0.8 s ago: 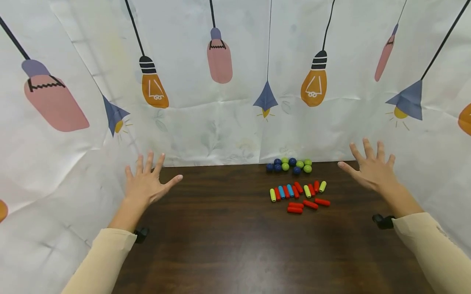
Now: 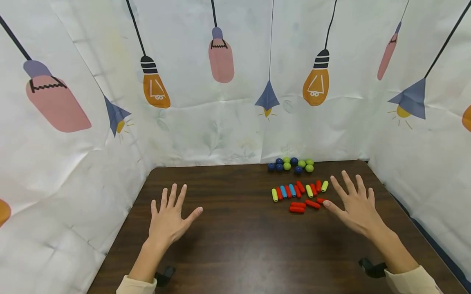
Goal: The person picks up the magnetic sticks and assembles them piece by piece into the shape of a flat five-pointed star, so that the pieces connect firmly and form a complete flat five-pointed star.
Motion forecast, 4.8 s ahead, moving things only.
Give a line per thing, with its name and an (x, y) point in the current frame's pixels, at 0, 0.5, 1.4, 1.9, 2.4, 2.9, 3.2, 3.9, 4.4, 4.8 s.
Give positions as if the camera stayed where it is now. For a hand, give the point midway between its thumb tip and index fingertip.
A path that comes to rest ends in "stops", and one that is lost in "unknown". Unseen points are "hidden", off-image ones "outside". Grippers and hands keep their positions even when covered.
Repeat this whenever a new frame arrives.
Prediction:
dark blue magnetic ball: (271, 167) (271, 167) (271, 167) (271, 167) (271, 167) (271, 167) (272, 165) (258, 171) (256, 178) (252, 186)
red magnetic stick: (297, 210) (297, 210) (297, 210) (297, 210) (297, 210) (295, 210) (296, 210) (295, 210) (293, 204) (282, 202)
right hand: (325, 190) (311, 206) (292, 207) (293, 206) (295, 208) (291, 212) (292, 214) (292, 214) (289, 208) (278, 206)

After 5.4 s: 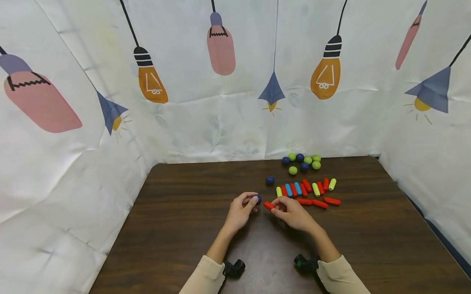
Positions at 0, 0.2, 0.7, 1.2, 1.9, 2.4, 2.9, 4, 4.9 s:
dark blue magnetic ball: (258, 199) (259, 202) (258, 201) (260, 202) (254, 204) (248, 205) (240, 207) (248, 203) (245, 202)
red magnetic stick: (269, 206) (268, 208) (266, 209) (270, 209) (252, 216) (243, 213) (234, 210) (241, 205) (235, 209)
dark blue magnetic ball: (270, 180) (270, 180) (270, 180) (270, 180) (270, 180) (270, 180) (270, 180) (270, 180) (202, 191)
yellow-green magnetic stick: (279, 193) (279, 193) (279, 193) (279, 193) (279, 193) (279, 193) (276, 193) (259, 206) (257, 207)
left hand: (251, 198) (252, 200) (251, 201) (248, 203) (243, 206) (244, 206) (234, 209) (242, 204) (180, 184)
right hand: (265, 211) (264, 212) (262, 215) (265, 215) (258, 214) (272, 195) (272, 197) (255, 212) (258, 212)

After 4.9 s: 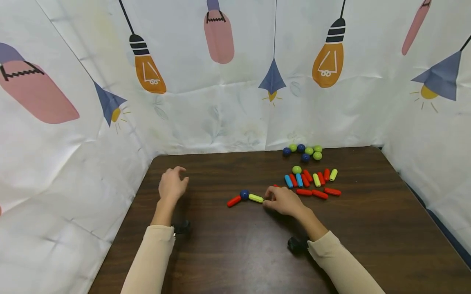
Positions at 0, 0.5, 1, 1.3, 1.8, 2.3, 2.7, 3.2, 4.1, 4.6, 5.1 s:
dark blue magnetic ball: (244, 194) (244, 194) (244, 194) (244, 195) (246, 193) (247, 193) (247, 193) (245, 188) (242, 182) stops
red magnetic stick: (234, 201) (234, 201) (234, 201) (233, 200) (235, 196) (235, 195) (235, 196) (234, 192) (234, 190) (236, 188) (233, 193)
dark blue magnetic ball: (186, 184) (168, 187) (207, 199) (215, 204) (221, 198) (220, 197) (221, 198) (219, 198) (220, 196) (219, 200) (218, 205)
yellow-green magnetic stick: (256, 198) (256, 198) (255, 198) (254, 199) (254, 200) (254, 199) (254, 198) (255, 192) (253, 187) stops
left hand: (179, 176) (164, 187) (204, 201) (215, 206) (220, 200) (219, 197) (220, 197) (222, 195) (223, 196) (231, 184) (236, 183)
right hand: (257, 204) (266, 196) (255, 198) (249, 203) (249, 206) (250, 205) (251, 204) (250, 196) (248, 192) (266, 182) (292, 170)

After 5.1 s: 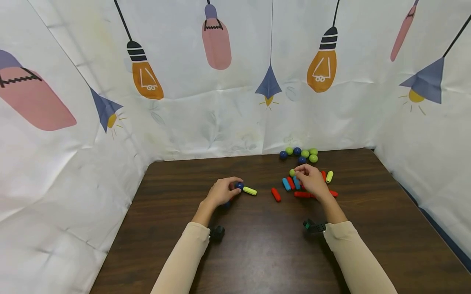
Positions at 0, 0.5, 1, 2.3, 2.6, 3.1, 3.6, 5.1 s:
green magnetic ball: (293, 172) (293, 172) (292, 169) (288, 164) (285, 164) (281, 166) (272, 170) (266, 169)
light blue magnetic stick: (297, 183) (297, 183) (295, 181) (294, 176) (290, 174) (283, 171) (278, 168) hidden
right hand: (289, 172) (288, 170) (286, 170) (281, 164) (278, 163) (274, 165) (265, 170) (258, 170)

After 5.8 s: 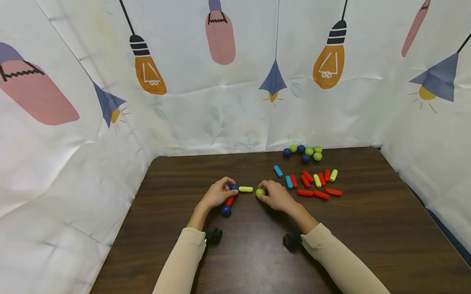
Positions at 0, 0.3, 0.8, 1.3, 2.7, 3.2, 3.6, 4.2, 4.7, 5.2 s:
dark blue magnetic ball: (226, 211) (225, 211) (225, 212) (228, 209) (239, 210) (237, 214) (238, 215) (238, 215) (240, 214) (244, 211)
green magnetic ball: (260, 193) (258, 190) (257, 190) (256, 192) (250, 182) (251, 185) (251, 186) (251, 185) (250, 185) (247, 181)
red magnetic stick: hidden hidden hidden hidden (274, 190) (264, 190) (261, 190) (261, 191) (261, 189) (258, 182)
right hand: (251, 194) (249, 192) (249, 191) (250, 194) (269, 194) (259, 193) (256, 192) (257, 194) (259, 192) (287, 163)

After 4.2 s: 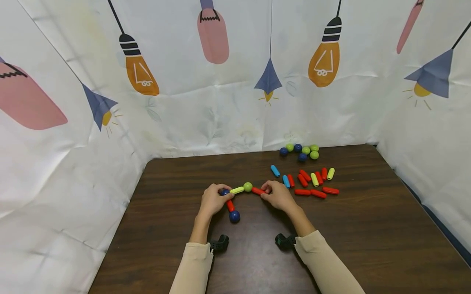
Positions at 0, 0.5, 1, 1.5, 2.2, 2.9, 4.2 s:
red magnetic stick: (258, 191) (258, 189) (255, 183) stops
dark blue magnetic ball: (302, 157) (302, 157) (302, 157) (303, 157) (299, 161) (285, 165) (265, 183)
right hand: (254, 194) (256, 192) (284, 163) (296, 156) (290, 162) (277, 167) (257, 185)

